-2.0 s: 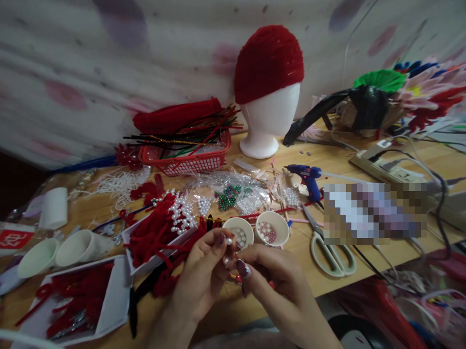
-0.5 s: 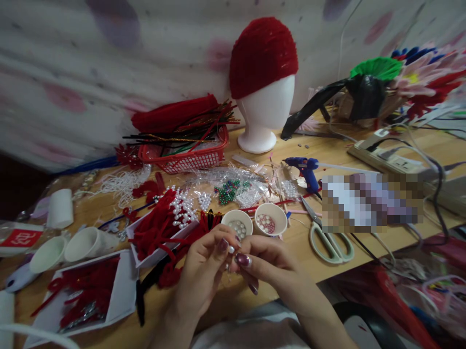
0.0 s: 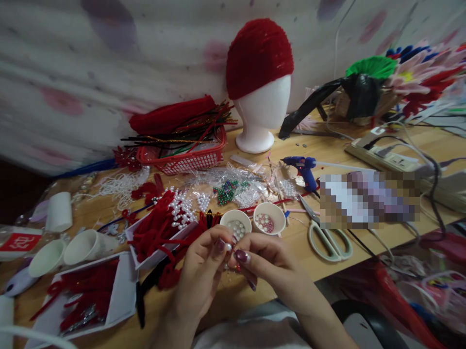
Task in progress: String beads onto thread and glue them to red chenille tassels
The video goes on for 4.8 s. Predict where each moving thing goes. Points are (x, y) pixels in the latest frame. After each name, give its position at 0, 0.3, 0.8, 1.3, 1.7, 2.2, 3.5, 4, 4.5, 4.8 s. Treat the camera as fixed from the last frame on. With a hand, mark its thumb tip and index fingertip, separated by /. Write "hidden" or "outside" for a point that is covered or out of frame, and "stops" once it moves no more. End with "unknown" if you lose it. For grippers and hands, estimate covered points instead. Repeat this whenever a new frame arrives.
red tassel with thread: (250, 278) (250, 278) (238, 270) (240, 268) (271, 268) (271, 266) (298, 299) (281, 294) (274, 285) (273, 283)
white pearl bead: (228, 247) (230, 250) (228, 246) (230, 253) (235, 255) hidden (273, 240) (265, 238) (259, 231) (258, 229)
left hand: (228, 241)/(230, 244) (231, 242)/(233, 246) (229, 240)/(229, 245) (230, 248)/(232, 249) (234, 260)/(236, 252) (237, 245)/(237, 256) (254, 186)/(251, 196) (250, 182)/(246, 194) (242, 176)/(237, 188) (241, 175)/(236, 187)
right hand: (236, 253)/(228, 268) (236, 252)/(233, 271) (234, 252)/(222, 263) (237, 258)/(221, 254) (241, 260)/(224, 257) (239, 263)/(227, 256) (278, 243)/(262, 246) (277, 230)/(247, 232) (268, 230)/(242, 226) (270, 228)/(243, 225)

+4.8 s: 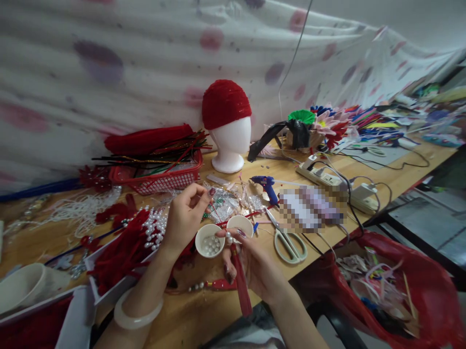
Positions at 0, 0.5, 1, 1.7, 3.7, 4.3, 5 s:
red tassel with thread: (240, 281) (248, 273) (251, 270) (284, 296) (274, 286) (284, 285) (277, 271)
white pearl bead: (228, 236) (245, 259) (264, 258) (292, 257) (279, 278) (291, 279) (289, 258)
left hand: (213, 190)/(210, 201) (233, 204)/(227, 218) (265, 239)/(265, 247) (285, 267)/(285, 247) unknown
right hand: (237, 233)/(216, 235) (245, 253)/(232, 263) (255, 253)/(255, 235) (301, 220)/(300, 224) (287, 240)/(284, 244) (295, 239)/(287, 241) (307, 224)/(306, 223)

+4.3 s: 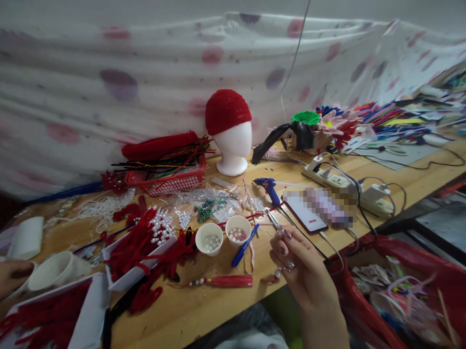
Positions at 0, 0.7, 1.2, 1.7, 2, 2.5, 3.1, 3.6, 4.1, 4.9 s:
red tassel with thread: (271, 278) (268, 267) (272, 264) (273, 263) (271, 266) (211, 267) hidden hidden (209, 271) (223, 283)
white pearl bead: (278, 273) (280, 254) (284, 255) (282, 257) (278, 260) hidden hidden hidden hidden hidden
green bead: hidden hidden hidden hidden hidden (197, 236) (201, 243) (199, 244) (203, 250) (214, 262)
right hand: (283, 235)/(278, 238) (297, 221)/(299, 222) (301, 222)/(302, 227) (292, 223)/(292, 231) (286, 226)/(283, 234) (214, 249)/(205, 254) (202, 256)/(193, 260) (203, 252)/(192, 261) (204, 252)/(206, 269) (214, 268)/(219, 277)

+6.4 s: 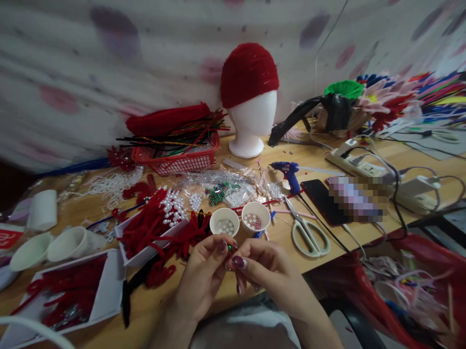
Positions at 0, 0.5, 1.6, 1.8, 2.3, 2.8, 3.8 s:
red tassel with thread: (240, 283) (243, 284) hidden hidden hidden hidden (270, 251)
green bead: (230, 247) (231, 249) (232, 256) (231, 261) (231, 265) hidden hidden
left hand: (229, 245)/(232, 244) (231, 247)/(231, 247) (233, 256)/(234, 254) (231, 259)/(233, 257) (233, 268)/(232, 259) (233, 262)/(231, 267) (232, 236)/(233, 247)
right hand: (231, 256)/(235, 271) (231, 256)/(235, 271) (236, 259)/(223, 266) (236, 266)/(221, 261) (238, 266)/(222, 270) (236, 271)/(221, 269) (269, 250)/(261, 248)

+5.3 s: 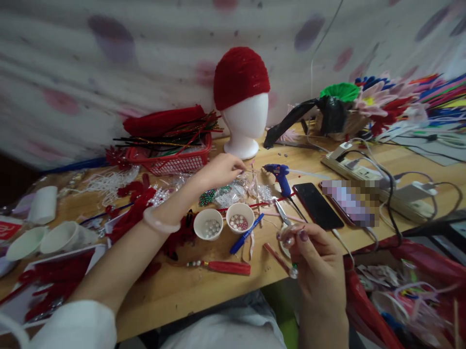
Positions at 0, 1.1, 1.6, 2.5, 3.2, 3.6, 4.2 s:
red tassel with thread: (278, 259) (276, 239) (279, 237) (223, 269) (202, 266) (205, 263) (208, 264)
white pearl bead: (293, 271) hidden hidden hidden (172, 265) (177, 262) hidden
small silvery bead: hidden hidden hidden (192, 237) (184, 243) (183, 242) (181, 247)
left hand: (236, 172)/(246, 176) (251, 187)/(251, 193) (252, 187)/(254, 191) (191, 243)/(195, 231) (178, 243)/(187, 239) (179, 243)/(186, 238) (180, 248)/(184, 242)
right hand: (298, 230)/(292, 234) (265, 208)/(266, 215) (271, 205)/(270, 211) (230, 248)/(219, 257) (186, 263)/(177, 269) (190, 259)/(180, 264) (192, 258)/(179, 262)

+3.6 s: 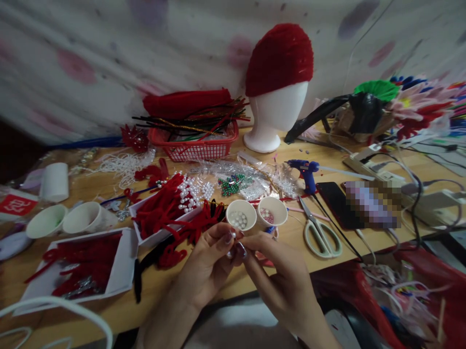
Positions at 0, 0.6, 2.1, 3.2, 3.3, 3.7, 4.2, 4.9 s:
red tassel with thread: (262, 258) (266, 259) (245, 268) (275, 281) (281, 285) (283, 295) (284, 287) (281, 296)
white pearl bead: (229, 255) hidden hidden hidden hidden hidden hidden (264, 258)
small silvery bead: (234, 235) (237, 240) (243, 257) (276, 263) (282, 263) hidden hidden (258, 250)
left hand: (236, 235)/(231, 230) (243, 242)/(235, 234) (247, 261)/(241, 256) (280, 265)/(267, 265) (291, 273)/(276, 270) (263, 225)/(252, 232) (259, 216)/(239, 218) (237, 215)/(228, 221)
right hand: (243, 253)/(233, 257) (245, 251)/(233, 255) (255, 256)/(253, 259) (283, 264)/(273, 261) (288, 268)/(278, 262) (278, 269)/(274, 260) (267, 249)/(252, 254) (275, 241)/(239, 248)

